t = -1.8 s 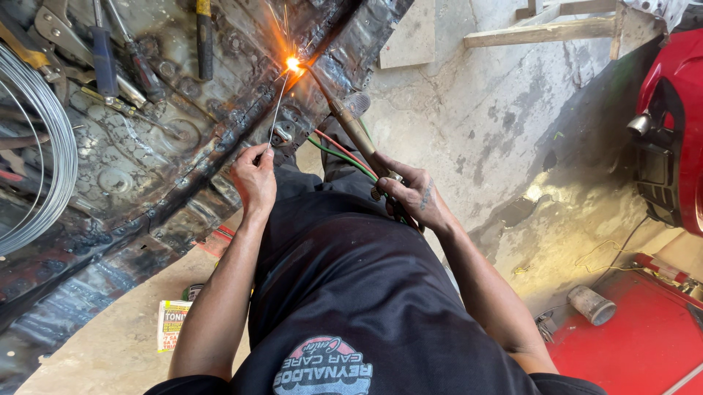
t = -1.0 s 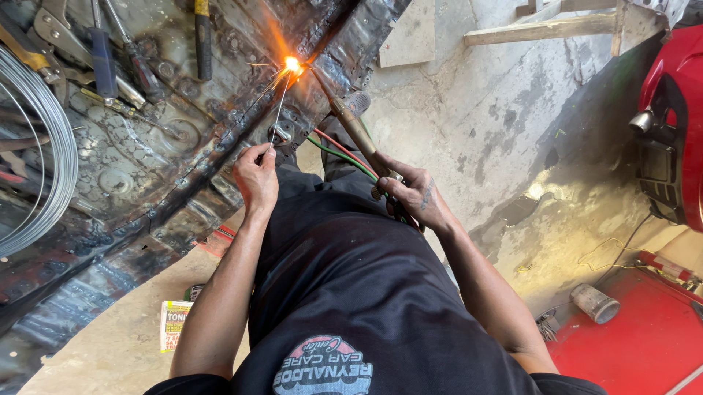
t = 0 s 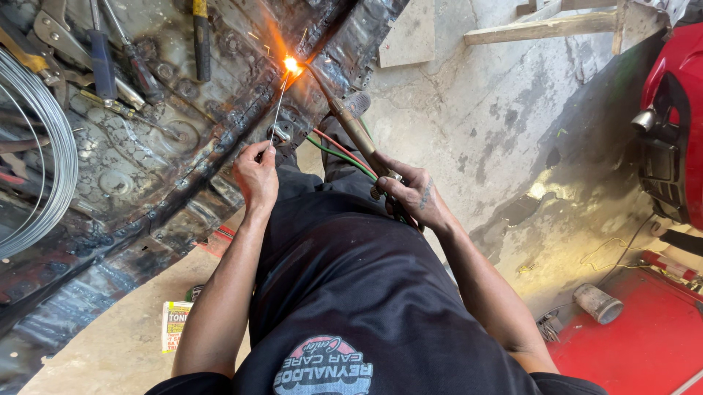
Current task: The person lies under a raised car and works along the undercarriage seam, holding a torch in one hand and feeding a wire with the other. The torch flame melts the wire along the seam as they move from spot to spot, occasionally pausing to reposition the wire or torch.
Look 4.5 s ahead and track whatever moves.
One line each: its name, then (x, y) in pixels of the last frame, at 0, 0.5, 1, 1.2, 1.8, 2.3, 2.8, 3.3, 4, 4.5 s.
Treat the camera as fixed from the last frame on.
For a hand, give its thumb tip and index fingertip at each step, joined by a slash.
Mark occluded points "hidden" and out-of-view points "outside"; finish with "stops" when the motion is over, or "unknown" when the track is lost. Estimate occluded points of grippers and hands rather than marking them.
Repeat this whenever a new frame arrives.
brass gas welding torch: (359, 135) (358, 135) (357, 136) (357, 136) (357, 136) (357, 135) (343, 121) (216, 206) (261, 281) (292, 278)
thin filler wire piece: (275, 123) (276, 122) (275, 122) (275, 123) (274, 121) (274, 121) (235, 110) (181, 178) (221, 264) (254, 274)
yellow-handled hammer: (201, 32) (201, 32) (201, 32) (201, 32) (201, 32) (201, 32) (201, 32) (201, 32) outside (317, 46)
left hand: (273, 139)/(270, 133) (274, 139)/(271, 132) (274, 138)/(271, 130) (273, 139)/(270, 132) (272, 136)/(268, 130) (274, 136)/(269, 130) (242, 143)/(246, 145) (212, 212)/(224, 203) (267, 284)/(273, 261) (294, 284)/(298, 260)
right hand: (382, 181)/(376, 154) (382, 181)/(376, 153) (380, 181)/(374, 155) (381, 182)/(375, 155) (381, 182)/(375, 155) (381, 181)/(375, 154) (387, 194)/(376, 151) (284, 142)/(266, 133) outside (326, 48)/(313, 34)

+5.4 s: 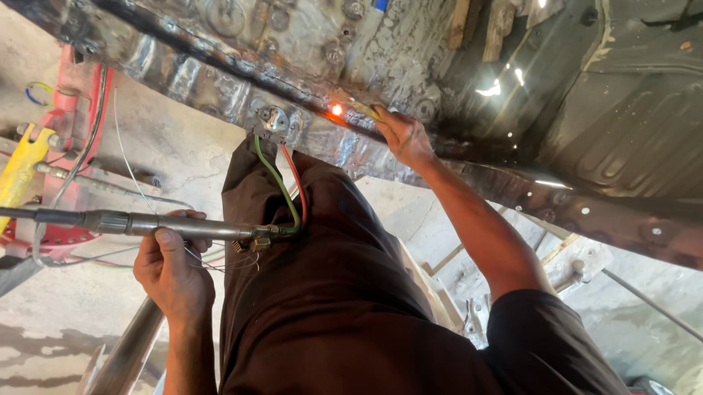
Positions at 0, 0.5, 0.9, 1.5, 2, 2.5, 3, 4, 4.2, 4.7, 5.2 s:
brass gas welding torch: (165, 226) (169, 222) (169, 219) (181, 220) (185, 200) (247, 126) (359, 174) (353, 273) (346, 276) (343, 282) (345, 283)
thin filler wire piece: (136, 184) (143, 179) (145, 176) (153, 175) (161, 160) (244, 88) (240, 123) (165, 80) (144, 47) (214, 45) (207, 19)
yellow-handled hammer: (365, 110) (372, 114) (372, 116) (360, 108) (405, 57) (412, 57) stops
left hand: (163, 231)/(185, 216) (167, 226)/(189, 211) (168, 221)/(191, 208) (179, 226)/(197, 210) (178, 204)/(197, 192) (234, 112)/(247, 117) (238, 143)/(247, 144) (133, 100)/(134, 55) (107, 70)/(101, 31) (157, 41)/(174, 28) (173, 25)/(191, 3)
right hand: (363, 119)/(362, 95) (379, 124)/(374, 100) (375, 123)/(369, 97) (366, 117)/(359, 91) (404, 61)/(399, 28) (263, 206)/(268, 172) (302, 242)/(325, 208) (291, 326)/(343, 284) (286, 329)/(338, 285) (282, 337)/(335, 291) (283, 341)/(337, 291)

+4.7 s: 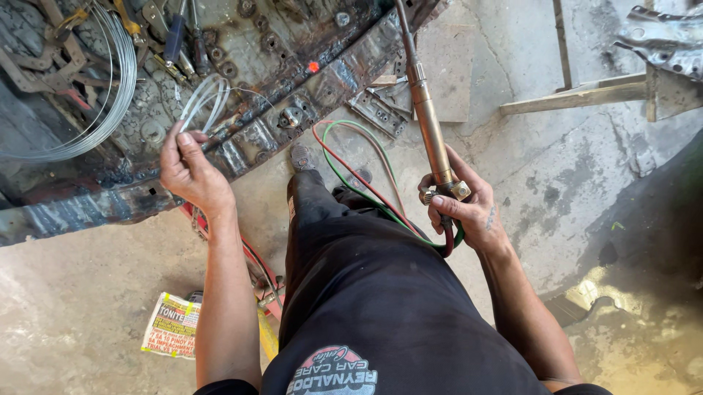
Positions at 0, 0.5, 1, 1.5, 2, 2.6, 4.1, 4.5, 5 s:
brass gas welding torch: (428, 123) (426, 117) (421, 115) (414, 108) (435, 109) (424, 111) (396, 100) (391, 95) (392, 91)
thin filler wire piece: (205, 104) (184, 92) (223, 225) (187, 143) (262, 187) (275, 140) (287, 110) stops
left hand: (186, 135)/(185, 121) (178, 114)/(173, 96) (226, 254)/(229, 248) (202, 159)/(209, 150) (263, 228)/(270, 217) (245, 188)/(249, 184) (263, 148)/(272, 144) (263, 153)/(271, 148) (266, 152)/(275, 149)
right hand: (433, 200)/(440, 142) (433, 196)/(437, 137) (428, 191)/(430, 136) (428, 187)/(436, 127) (442, 183)/(455, 129) (424, 169)/(440, 131) (397, 125)/(403, 106) stops

